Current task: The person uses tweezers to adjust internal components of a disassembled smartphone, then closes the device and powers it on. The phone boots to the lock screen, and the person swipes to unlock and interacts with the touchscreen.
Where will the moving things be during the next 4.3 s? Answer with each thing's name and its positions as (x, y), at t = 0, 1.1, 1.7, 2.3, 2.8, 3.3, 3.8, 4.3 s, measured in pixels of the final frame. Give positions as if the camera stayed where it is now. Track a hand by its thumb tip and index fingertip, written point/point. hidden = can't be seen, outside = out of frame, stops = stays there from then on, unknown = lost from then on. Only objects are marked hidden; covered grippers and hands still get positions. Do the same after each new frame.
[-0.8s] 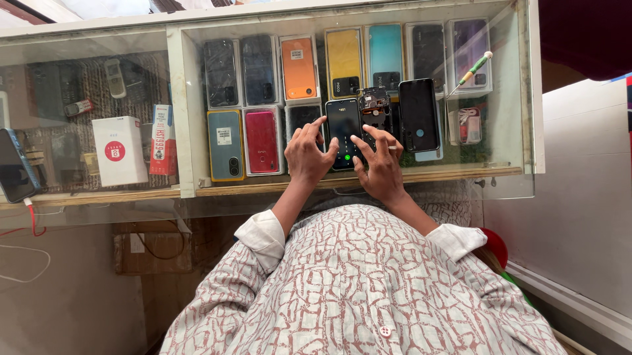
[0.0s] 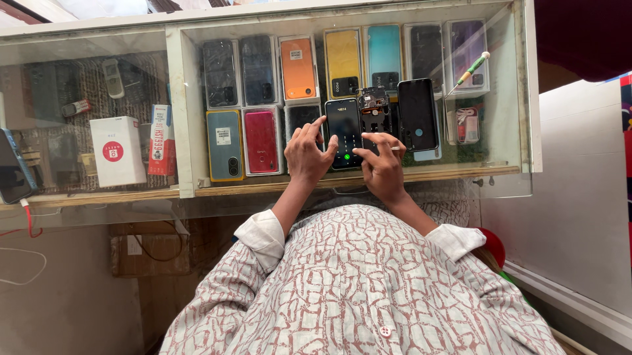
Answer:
left hand: (335, 135)/(325, 115) (322, 131)/(325, 115) stops
right hand: (365, 157)/(355, 150) (366, 156)/(360, 149) (364, 161)/(356, 154) (362, 162)/(351, 155) (362, 167)/(353, 162) (361, 166)/(350, 158) (361, 169)/(351, 164) (365, 164)/(356, 159)

